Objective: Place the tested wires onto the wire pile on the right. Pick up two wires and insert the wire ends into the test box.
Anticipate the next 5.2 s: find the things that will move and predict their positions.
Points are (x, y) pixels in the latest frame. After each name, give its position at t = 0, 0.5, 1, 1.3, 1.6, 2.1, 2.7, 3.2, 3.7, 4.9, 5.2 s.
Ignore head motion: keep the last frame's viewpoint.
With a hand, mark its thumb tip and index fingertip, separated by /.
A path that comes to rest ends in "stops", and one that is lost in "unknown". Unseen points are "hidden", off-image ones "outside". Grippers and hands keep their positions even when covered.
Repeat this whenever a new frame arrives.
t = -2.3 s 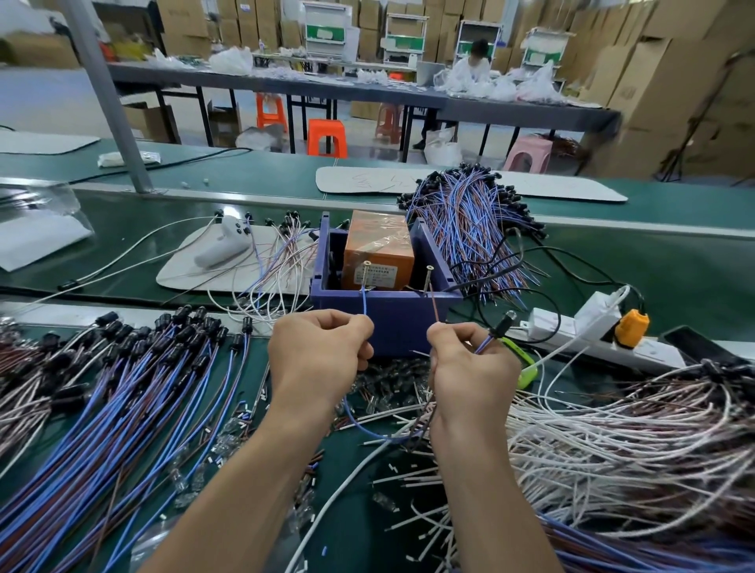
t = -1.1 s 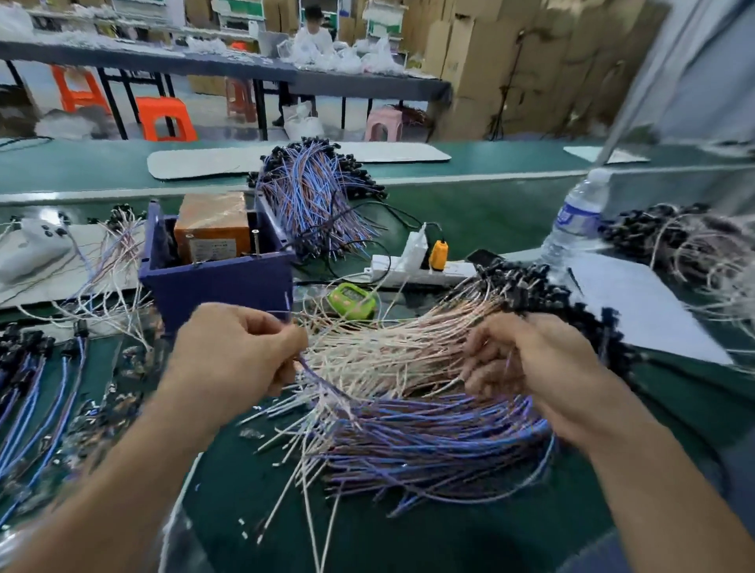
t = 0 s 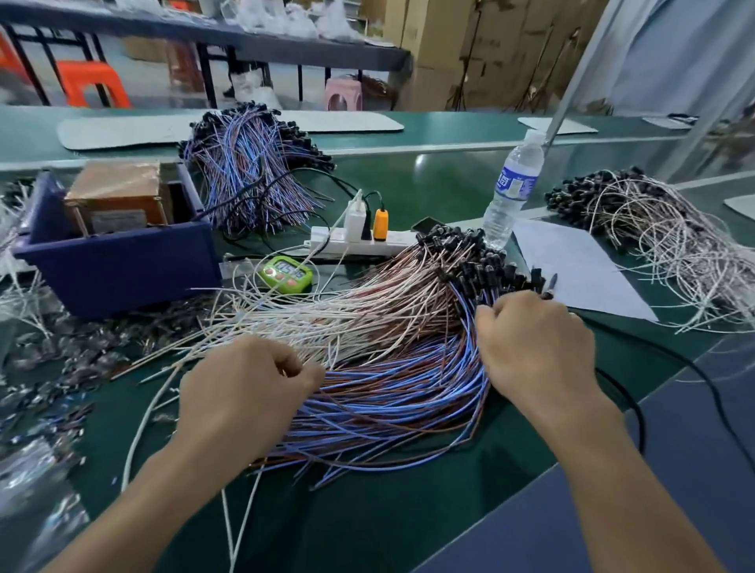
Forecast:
blue and brown wire pair with black socket: hidden hidden hidden hidden outside outside (102, 404) (142, 412) (142, 423) (134, 376) (143, 389)
left hand: (326, 356)/(300, 391) (162, 351)/(184, 350) outside outside outside outside (73, 405)/(77, 369) (21, 382)/outside (29, 381)/(13, 353) (75, 261)/(92, 260) (95, 271)/(112, 284)
right hand: (488, 303)/(500, 341) (207, 332)/(225, 362) outside outside outside outside (122, 366)/(66, 379) (97, 362)/(85, 381) (112, 341)/(99, 362) (165, 281)/(137, 293) (179, 285)/(156, 300)

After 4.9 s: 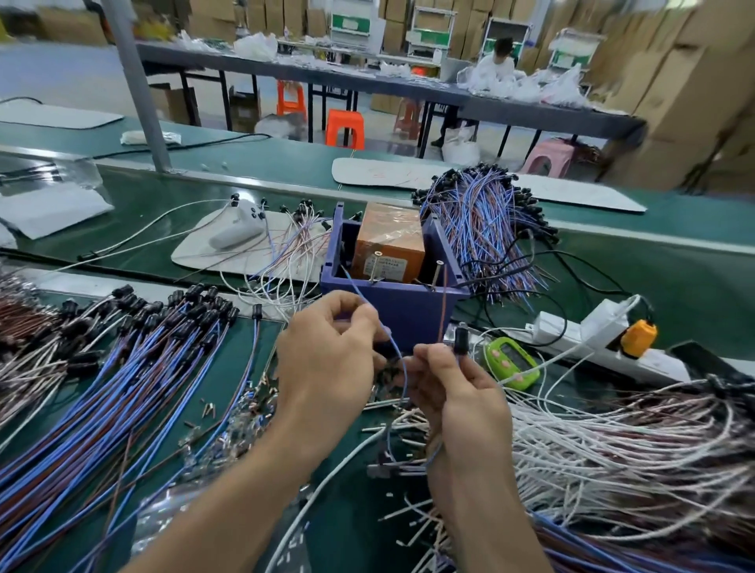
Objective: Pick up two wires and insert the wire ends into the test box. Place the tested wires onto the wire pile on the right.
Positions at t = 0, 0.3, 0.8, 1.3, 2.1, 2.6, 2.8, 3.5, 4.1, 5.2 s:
blue and brown wire pair with black socket: (399, 455) (393, 467) (394, 464) (399, 456) (395, 467) (507, 474) (633, 572) hidden hidden hidden
left hand: (369, 305)/(382, 309) (369, 312)/(379, 330) (368, 309)/(380, 330) (372, 311)/(383, 330) (413, 330)/(423, 335) (389, 333)/(397, 343) (482, 460)/(478, 478) (622, 565)/(547, 570) (376, 408)/(370, 428) (225, 333)/(227, 323)
right hand: (425, 345)/(407, 354) (430, 350)/(416, 364) (438, 349)/(424, 362) (438, 346)/(424, 357) (414, 354)/(403, 372) (660, 391)/(619, 440) outside outside (412, 420)/(411, 428) (253, 310)/(247, 320)

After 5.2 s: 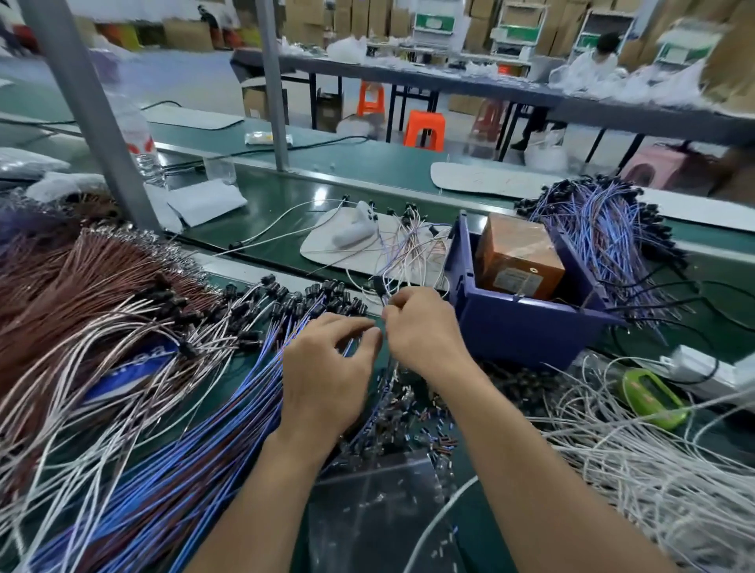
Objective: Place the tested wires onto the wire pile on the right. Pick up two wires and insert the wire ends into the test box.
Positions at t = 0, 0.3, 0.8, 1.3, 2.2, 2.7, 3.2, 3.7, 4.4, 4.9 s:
blue and brown wire pair with black socket: (387, 372) (439, 362) (569, 455) (537, 541) outside outside outside outside (533, 483) (562, 464)
small clear bulb: hidden hidden hidden (539, 389) (548, 396) (554, 392) (571, 392) (565, 396) (661, 396) (685, 396)
left hand: (373, 331)/(373, 321) (443, 364)/(437, 325) (453, 447)/(469, 434) (499, 452)/(517, 426) (477, 428)/(479, 396) (460, 397)/(453, 367) (496, 432)/(501, 412) (498, 423)/(496, 419) (467, 347)/(481, 362) (513, 321)/(536, 336)
right hand: (389, 310)/(384, 319) (452, 315)/(445, 323) (668, 381)/(649, 380) (483, 452)/(476, 447) (492, 443)/(501, 468) (491, 435)/(505, 463) (500, 414)/(505, 435) (488, 418)/(494, 445) (612, 380)/(562, 417) (618, 382)/(585, 409)

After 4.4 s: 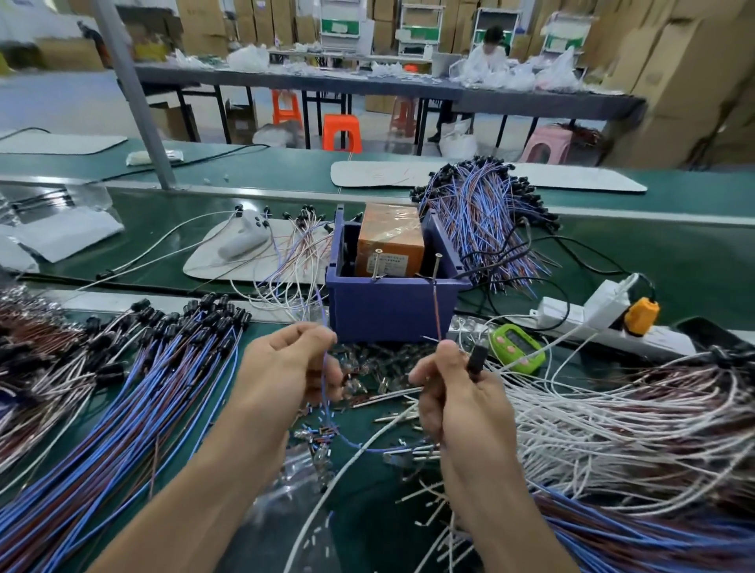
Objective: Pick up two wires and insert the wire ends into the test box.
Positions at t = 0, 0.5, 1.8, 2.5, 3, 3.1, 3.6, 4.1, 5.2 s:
blue and brown wire pair with black socket: (380, 449) (410, 426) (412, 415) (412, 415) (411, 416) (413, 415) (416, 414) (413, 413) (393, 396)
small clear bulb: (483, 344) (509, 339) (502, 304) (487, 300) (489, 302) (500, 305) (507, 313) (499, 298) hidden
left hand: (326, 334)/(334, 346) (370, 302)/(386, 312) (375, 308)/(389, 324) (376, 311)/(389, 324) (372, 307)/(385, 320) (368, 306)/(382, 322) (370, 309)/(382, 325) (372, 309)/(383, 326) (287, 304)/(285, 338)
right hand: (444, 338)/(408, 382) (461, 339)/(431, 370) (455, 307)/(432, 335) (440, 308)/(423, 344) (444, 310)/(426, 345) (453, 311)/(434, 345) (458, 317)/(440, 350) (453, 304)/(433, 336) (496, 317)/(441, 340)

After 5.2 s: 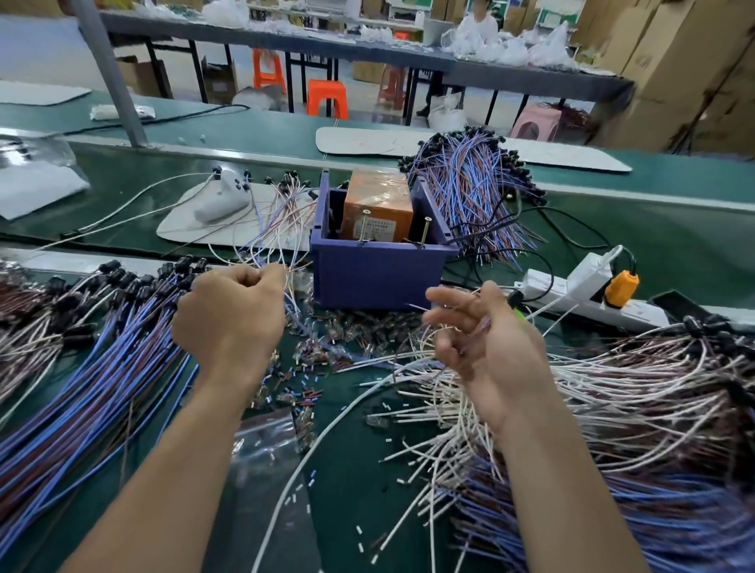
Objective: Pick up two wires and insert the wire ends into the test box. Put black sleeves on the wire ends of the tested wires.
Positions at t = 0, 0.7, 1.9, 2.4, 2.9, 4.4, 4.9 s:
blue and brown wire pair with black socket: (377, 360) (400, 306) (359, 409) (354, 405) (360, 407) (311, 398) (332, 399)
left hand: (268, 266)/(266, 301) (422, 315)/(403, 323) (392, 280)/(374, 339) (394, 281)/(357, 342) (385, 295)/(358, 341) (279, 306)/(285, 304) (365, 316)/(367, 297)
right hand: (482, 283)/(427, 305) (395, 349)/(402, 365) (371, 320)/(358, 349) (372, 326)/(364, 352) (370, 333)/(373, 367) (348, 397)/(356, 426) (373, 350)/(361, 339)

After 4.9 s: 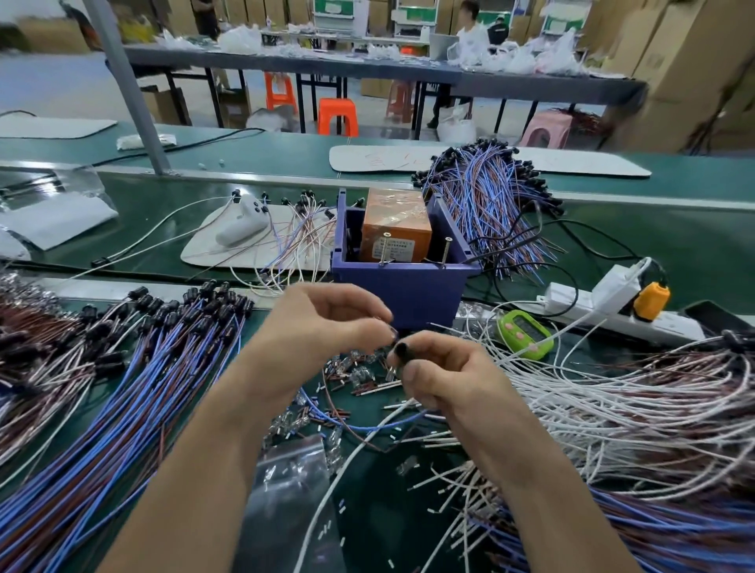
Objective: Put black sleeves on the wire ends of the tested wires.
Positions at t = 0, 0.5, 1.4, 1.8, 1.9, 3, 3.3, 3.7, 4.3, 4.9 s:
blue and brown wire pair with black socket: (360, 428) (377, 414) (384, 410) (389, 407) (389, 407) (406, 407) (474, 374) (395, 455) (417, 454) (409, 447)
small clear bulb: (393, 334) (412, 342) (409, 340) (410, 341) (411, 342) (451, 294) (570, 276) (501, 314) (451, 320) (440, 320)
left hand: (391, 343)/(391, 323) (415, 361)/(417, 328) (413, 349)/(421, 324) (417, 347)/(422, 325) (419, 349)/(424, 326) (437, 338)/(435, 312) (434, 383)/(446, 386) (348, 388)/(341, 391) (409, 331)/(406, 319) (419, 332)/(416, 327)
right hand: (399, 376)/(387, 365) (418, 378)/(406, 351) (411, 366)/(402, 338) (409, 355)/(406, 330) (410, 354)/(406, 329) (441, 318)/(438, 309) (560, 292)/(539, 294) (454, 351)/(436, 352) (412, 343)/(404, 356) (402, 348)/(405, 362)

